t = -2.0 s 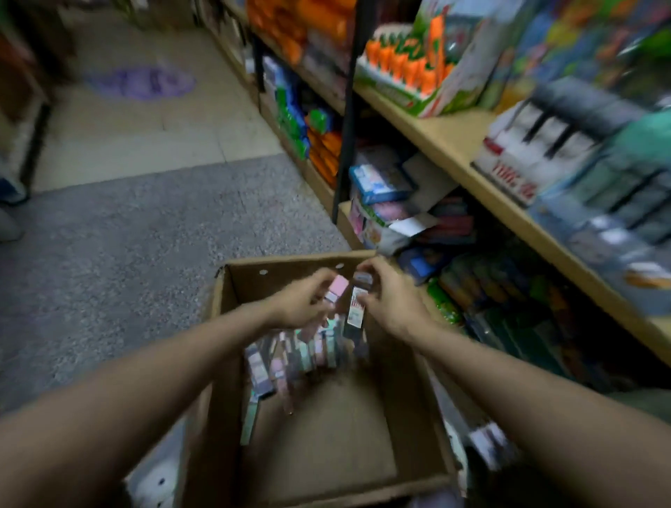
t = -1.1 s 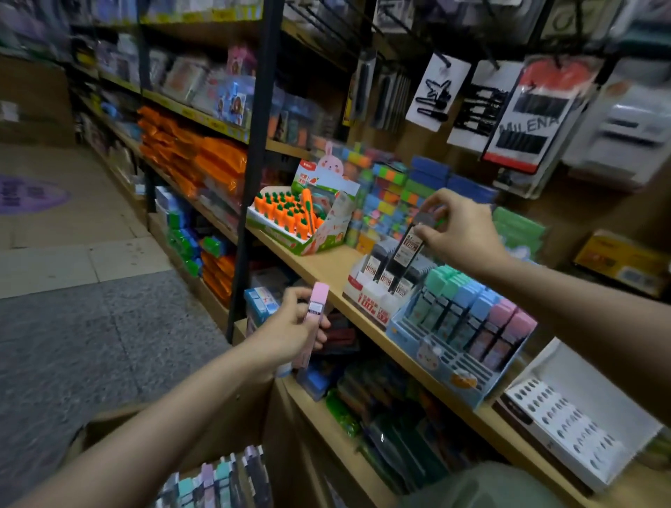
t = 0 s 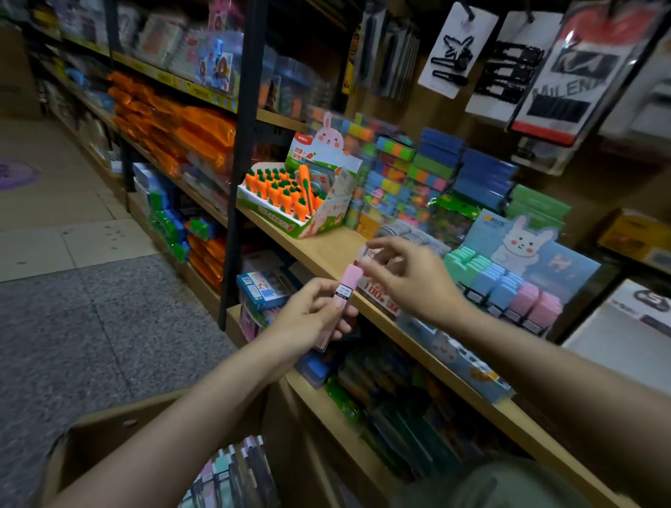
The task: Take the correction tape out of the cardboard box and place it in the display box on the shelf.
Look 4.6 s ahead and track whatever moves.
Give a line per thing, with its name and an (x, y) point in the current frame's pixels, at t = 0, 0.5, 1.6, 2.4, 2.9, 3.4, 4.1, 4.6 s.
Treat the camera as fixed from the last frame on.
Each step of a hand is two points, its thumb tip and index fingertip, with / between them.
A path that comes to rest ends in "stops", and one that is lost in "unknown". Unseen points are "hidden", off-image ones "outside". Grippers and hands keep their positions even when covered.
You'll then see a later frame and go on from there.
pink slim stationery case: (340, 305) (500, 303) (512, 325) hidden hidden hidden hidden hidden
black case with white label: hidden hidden hidden hidden hidden outside outside (224, 425)
mint green slim stationery case: (227, 488) (227, 488) (227, 488) (227, 488) (227, 488) (227, 488) (231, 487) (273, 420)
left hand: (341, 299)/(349, 290) (451, 348)/(449, 316) (436, 382)/(471, 344) outside outside outside outside (225, 436)/(225, 379)
right hand: (361, 259)/(363, 244) (517, 282)/(535, 269) (520, 315)/(527, 303) outside/(229, 485) outside outside/(236, 487) outside/(235, 481) (272, 434)/(274, 378)

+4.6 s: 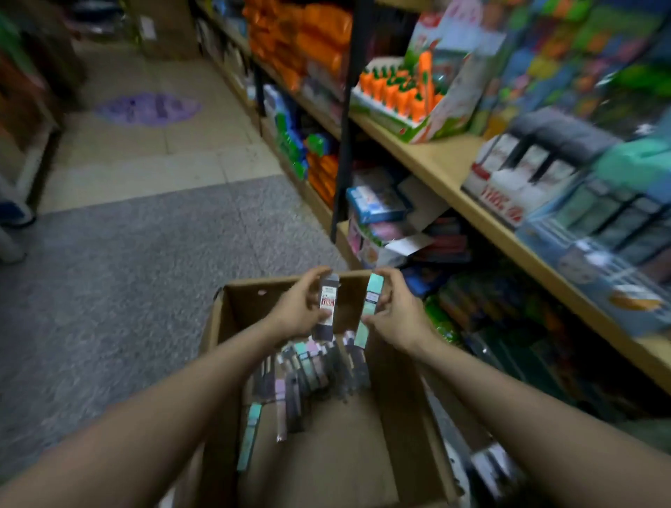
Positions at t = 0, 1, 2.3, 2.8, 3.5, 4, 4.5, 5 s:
black case with white label: (327, 305) (449, 231) (453, 223) (500, 155) (503, 147) (502, 152) hidden hidden
mint green slim stationery case: (368, 310) (642, 177) (617, 182) hidden hidden hidden hidden hidden
left hand: (327, 313)/(329, 269) (455, 238)/(461, 175) (454, 220)/(464, 192) (440, 205)/(441, 191) (534, 175)/(485, 154) (508, 183)/(477, 157) (296, 378)/(294, 370) (293, 433)/(270, 404)
right hand: (365, 320)/(371, 275) (627, 186)/(663, 145) (612, 180)/(639, 136) (524, 121)/(537, 106) (524, 114)/(539, 107) (531, 103)/(529, 91) (343, 345)/(338, 335) (314, 400)/(311, 380)

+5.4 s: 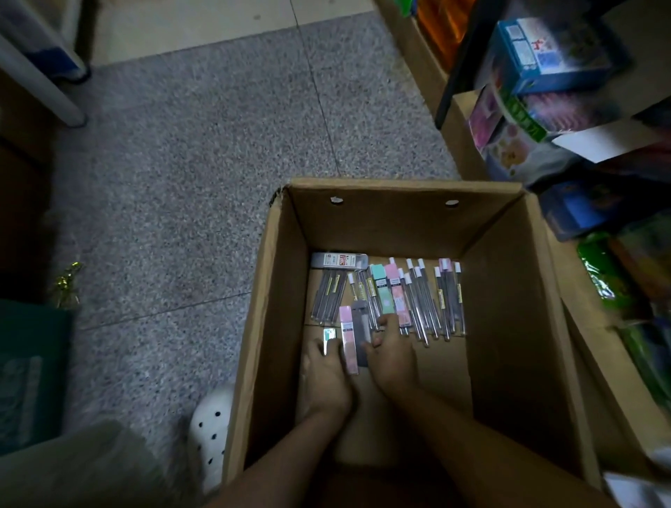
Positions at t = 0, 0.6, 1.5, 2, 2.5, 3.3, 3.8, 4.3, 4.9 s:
mint green slim stationery case: (328, 344) (364, 344) hidden hidden hidden hidden hidden hidden hidden
black case with white label: (362, 333) (420, 324) hidden hidden outside hidden hidden hidden hidden
left hand: (336, 362)/(338, 337) (361, 343)/(345, 316) outside outside outside unknown
right hand: (365, 342)/(376, 322) (421, 326)/(422, 325) unknown

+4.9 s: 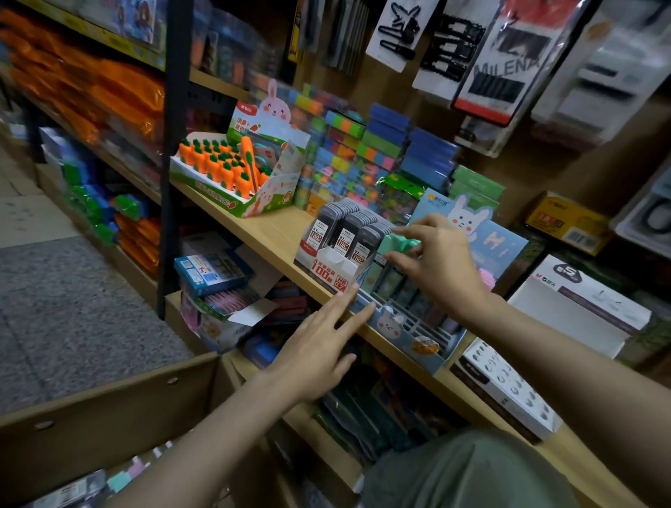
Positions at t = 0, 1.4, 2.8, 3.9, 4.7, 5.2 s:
pink slim stationery case: hidden outside outside (121, 467) (349, 368) (323, 349)
pink slim stationery case: hidden (150, 487) outside (140, 482) (336, 347) (326, 336)
mint green slim stationery case: (130, 507) (130, 507) (130, 507) (187, 462) (490, 286) (415, 272)
left hand: (358, 351)/(375, 299) outside outside (147, 462)/(150, 452) (335, 332)/(343, 318) (325, 321)/(332, 309)
right hand: (388, 253)/(394, 226) (150, 506)/(154, 479) (161, 502)/(157, 497) (175, 468)/(181, 411) (468, 273)/(486, 243) (406, 257)/(418, 236)

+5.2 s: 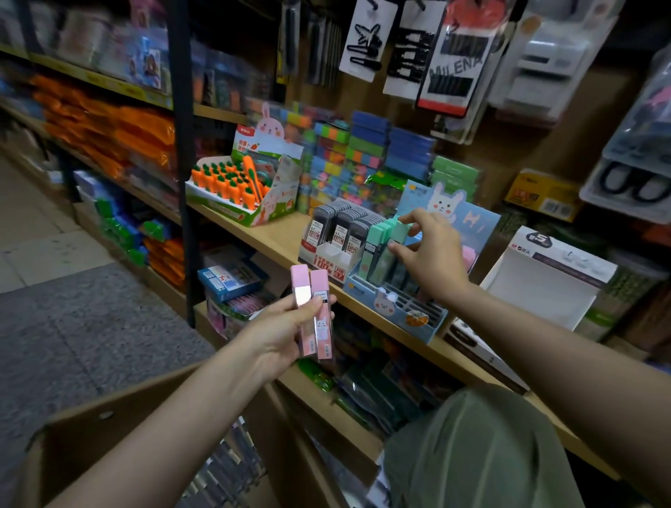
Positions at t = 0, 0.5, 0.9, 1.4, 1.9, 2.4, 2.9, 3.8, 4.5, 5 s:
pink slim stationery case: (304, 309) (306, 307) (316, 306) (310, 313) (318, 325) (333, 317) (346, 304) (434, 275) hidden hidden
pink slim stationery case: (322, 313) (322, 310) (330, 317) (457, 267) (451, 275) (450, 280) (455, 273) hidden hidden hidden
black case with white label: (125, 477) (125, 477) (125, 477) (125, 477) (125, 477) (125, 477) (125, 477) (125, 477) (125, 477) (141, 471)
left hand: (322, 302)/(328, 293) (324, 300)/(331, 290) (335, 304)/(342, 300) (316, 303)/(325, 297) (323, 316)/(327, 296) (337, 313)/(342, 300) (347, 304)/(357, 297) (395, 343)/(409, 303) (370, 333)/(384, 304) (134, 478)/(137, 492)
right hand: (390, 243)/(399, 223) (382, 254)/(391, 227) (334, 285)/(335, 259) (455, 256)/(456, 235) (453, 261)/(460, 242) (449, 274)/(460, 262) (347, 286)/(356, 265) (438, 267)/(445, 257) (404, 272)/(400, 254) (225, 443)/(214, 429)

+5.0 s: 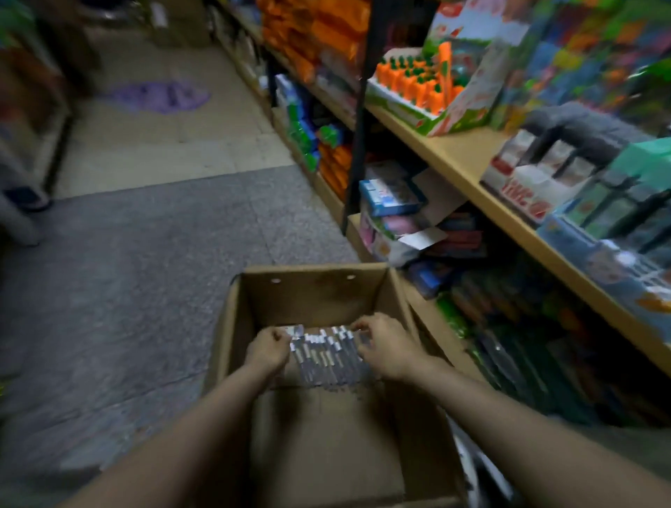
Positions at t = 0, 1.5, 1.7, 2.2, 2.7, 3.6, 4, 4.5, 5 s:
black case with white label: (290, 332) (301, 340) (301, 340) (310, 333) (372, 242) (537, 206) (534, 215) (532, 216) (538, 202)
pink slim stationery case: hidden (354, 335) (351, 338) (348, 330) (409, 261) outside outside outside hidden
left hand: (287, 335)/(287, 345) (293, 362)/(289, 342) (294, 360)/(295, 351) (321, 349)/(318, 335) (372, 248)/(380, 224) (518, 232)/(533, 161) (520, 239)/(533, 166) (516, 240)/(526, 168) (519, 210)/(527, 210)
right hand: (358, 342)/(350, 326) (356, 343)/(362, 332) (350, 349)/(360, 334) (342, 320)/(341, 319) (419, 237)/(414, 237) outside outside outside (596, 180)/(604, 144)

